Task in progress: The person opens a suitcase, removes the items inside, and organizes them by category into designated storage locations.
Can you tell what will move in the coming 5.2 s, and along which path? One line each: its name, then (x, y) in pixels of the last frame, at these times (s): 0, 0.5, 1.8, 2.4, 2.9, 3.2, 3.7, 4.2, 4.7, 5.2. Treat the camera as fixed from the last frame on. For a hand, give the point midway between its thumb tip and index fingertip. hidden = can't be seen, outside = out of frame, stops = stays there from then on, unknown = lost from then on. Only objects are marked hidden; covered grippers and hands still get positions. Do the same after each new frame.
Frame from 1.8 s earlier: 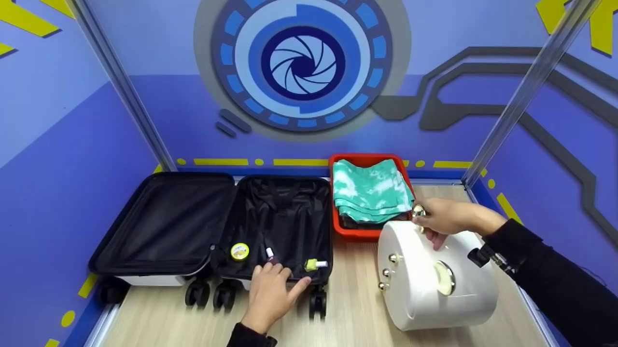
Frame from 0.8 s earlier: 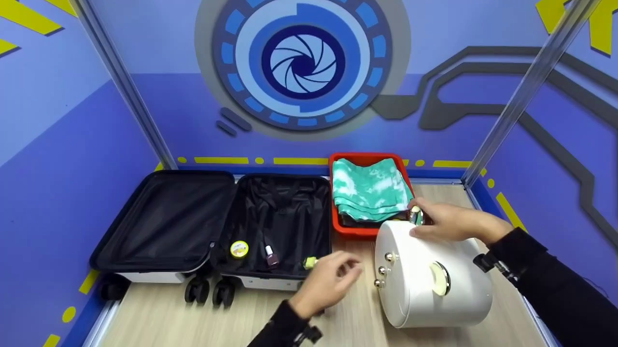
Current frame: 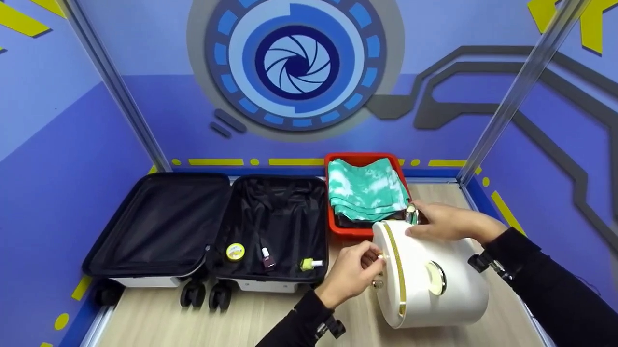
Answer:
top white organizer drawer: (389, 262) (377, 266) (383, 267) stops
small round yellow jar: (235, 252) (235, 252) (235, 252) (235, 252) hidden hidden hidden (339, 223) (387, 253) (389, 265)
left hand: (386, 261) (364, 262) (271, 230) (249, 251) (244, 256) (243, 256) (259, 236) (344, 229) (385, 259) (381, 270)

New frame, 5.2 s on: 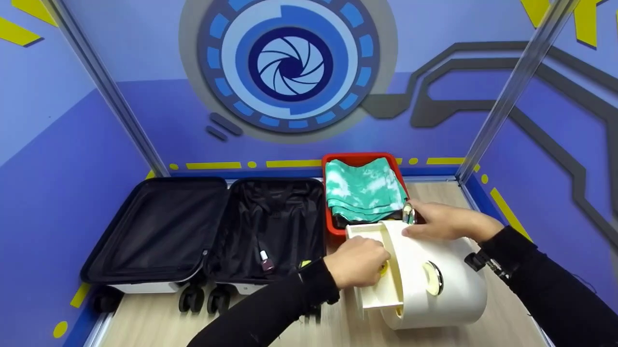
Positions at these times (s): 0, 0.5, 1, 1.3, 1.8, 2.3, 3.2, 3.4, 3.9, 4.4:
top white organizer drawer: (379, 288) (379, 288) (379, 288) (370, 266) (382, 264) (389, 260) stops
middle white organizer drawer: hidden hidden hidden hidden hidden hidden (382, 274) (381, 274) (371, 276) (367, 277)
left hand: (378, 271) (380, 252) (349, 260) (354, 264) (377, 263) (389, 262) (383, 277) (381, 277) (359, 277) (351, 277)

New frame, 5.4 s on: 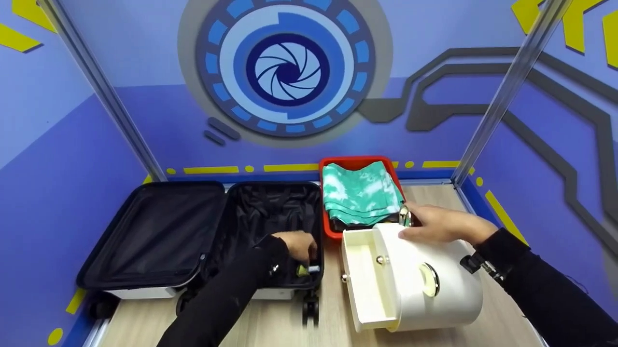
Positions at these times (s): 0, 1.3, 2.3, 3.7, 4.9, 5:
middle white organizer drawer: (364, 279) (364, 279) (364, 279) (364, 279) (377, 278) (380, 278)
yellow nail polish bottle: (307, 270) (340, 229) hidden (363, 280) hidden hidden
left hand: (314, 266) (347, 238) (371, 279) (355, 249) (372, 279) (376, 279)

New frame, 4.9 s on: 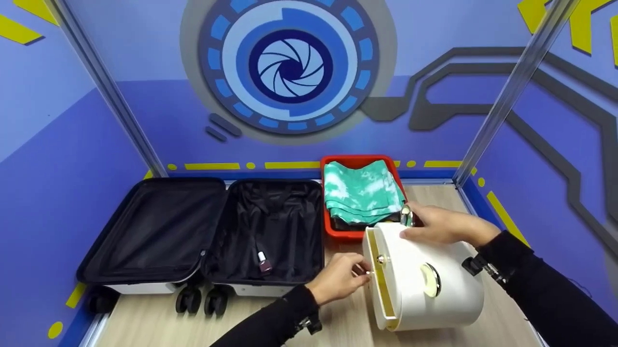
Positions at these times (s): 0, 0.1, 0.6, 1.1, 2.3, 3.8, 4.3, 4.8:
bottom white organizer drawer: hidden (374, 289) (374, 289) (374, 289) (373, 287) (361, 290) stops
left hand: (373, 278) (377, 278) (374, 280) (373, 288) (369, 292) (311, 236) (274, 240) (271, 256)

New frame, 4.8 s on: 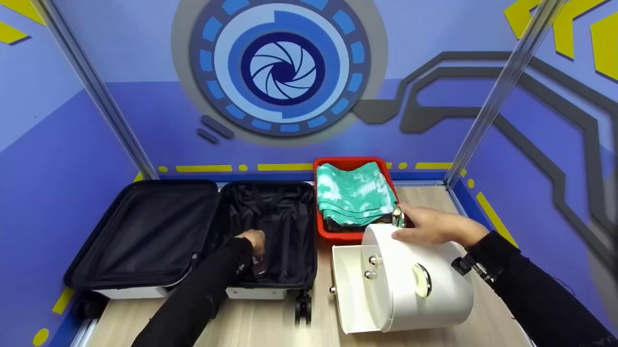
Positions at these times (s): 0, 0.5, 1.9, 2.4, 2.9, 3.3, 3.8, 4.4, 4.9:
dark red nail polish bottle: (258, 266) (260, 259) (355, 282) (360, 289) (356, 291) stops
left hand: (264, 258) (265, 250) (354, 284) (360, 291) (357, 296) (348, 280) (335, 283) (340, 296) (351, 295)

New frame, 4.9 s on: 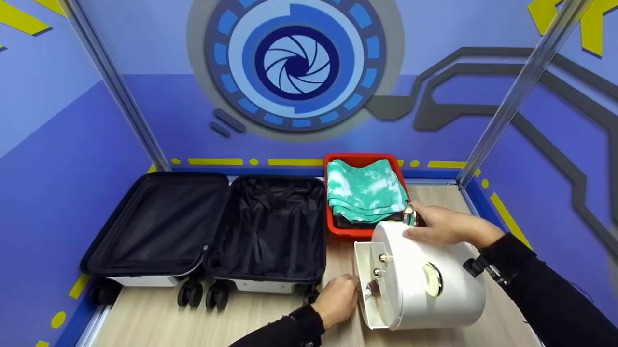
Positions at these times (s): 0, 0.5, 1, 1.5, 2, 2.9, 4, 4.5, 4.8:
white cosmetic organizer case: (429, 276) (429, 276) (428, 276) (427, 276) (428, 276) (427, 275) (441, 279) (459, 276) (462, 275)
top white organizer drawer: (387, 260) (387, 260) (387, 260) (387, 260) (387, 260) (387, 260) (403, 265) (427, 264) (432, 264)
middle white organizer drawer: (380, 274) (380, 274) (380, 274) (380, 274) (380, 274) (380, 274) (394, 278) (417, 278) (422, 277)
bottom white organizer drawer: (368, 285) (372, 285) (375, 285) (376, 286) (375, 285) (375, 285) (387, 289) (408, 289) (412, 289)
left hand: (359, 292) (367, 291) (371, 292) (375, 288) (337, 251) (302, 284) stops
right hand: (406, 226) (406, 225) (406, 227) (406, 226) (405, 225) (405, 222) (424, 231) (440, 227) (442, 225)

